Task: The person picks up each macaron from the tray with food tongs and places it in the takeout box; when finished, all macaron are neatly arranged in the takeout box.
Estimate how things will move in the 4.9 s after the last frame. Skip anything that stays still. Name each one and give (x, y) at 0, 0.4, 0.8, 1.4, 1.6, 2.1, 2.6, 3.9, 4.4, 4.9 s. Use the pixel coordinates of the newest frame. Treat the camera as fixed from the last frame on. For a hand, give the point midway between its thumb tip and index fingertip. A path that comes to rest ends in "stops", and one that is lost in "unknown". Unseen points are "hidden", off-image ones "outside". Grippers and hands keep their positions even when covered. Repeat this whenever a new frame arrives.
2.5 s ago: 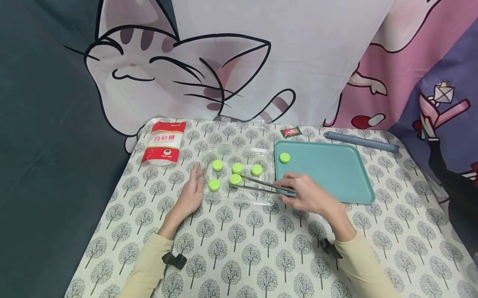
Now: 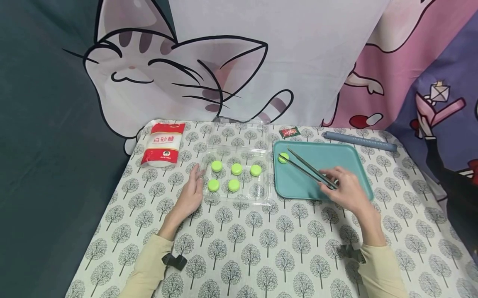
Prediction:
metal food tongs: (309, 171) (308, 173) (310, 173) (313, 171) (311, 171) (300, 177) (291, 184) (278, 186) (294, 180) (321, 168)
green macaron: (284, 157) (284, 158) (285, 156) (283, 149) (279, 149) (265, 161) (255, 172) (251, 187) stops
right hand: (321, 180) (319, 182) (321, 183) (324, 180) (323, 180) (311, 185) (301, 191) (294, 193) (306, 188) (333, 180)

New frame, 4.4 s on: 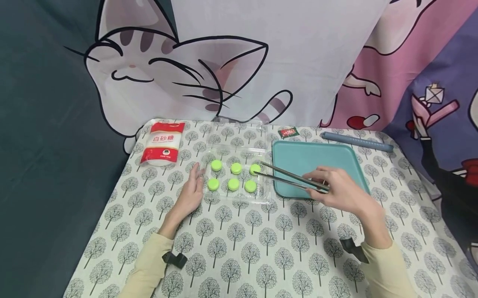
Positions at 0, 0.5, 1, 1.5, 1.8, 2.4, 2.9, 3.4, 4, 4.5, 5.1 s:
metal food tongs: (294, 179) (321, 167) (351, 161) (377, 169) (382, 180) (383, 186) (384, 188) (385, 192) stops
right hand: (305, 187) (332, 179) (361, 173) (389, 182) (393, 190) (394, 194) (392, 196) (391, 188) (345, 153) (305, 142) (269, 138)

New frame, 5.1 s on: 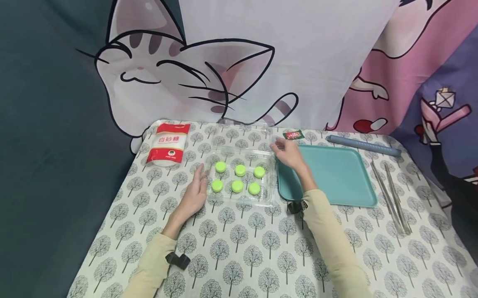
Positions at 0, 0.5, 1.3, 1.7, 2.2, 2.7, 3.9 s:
left hand: (203, 171) (203, 171) (196, 170) (190, 167) (193, 178) (199, 191) (200, 195)
right hand: (274, 141) (279, 122) (286, 137) (280, 176) (274, 198) (275, 199) (274, 202)

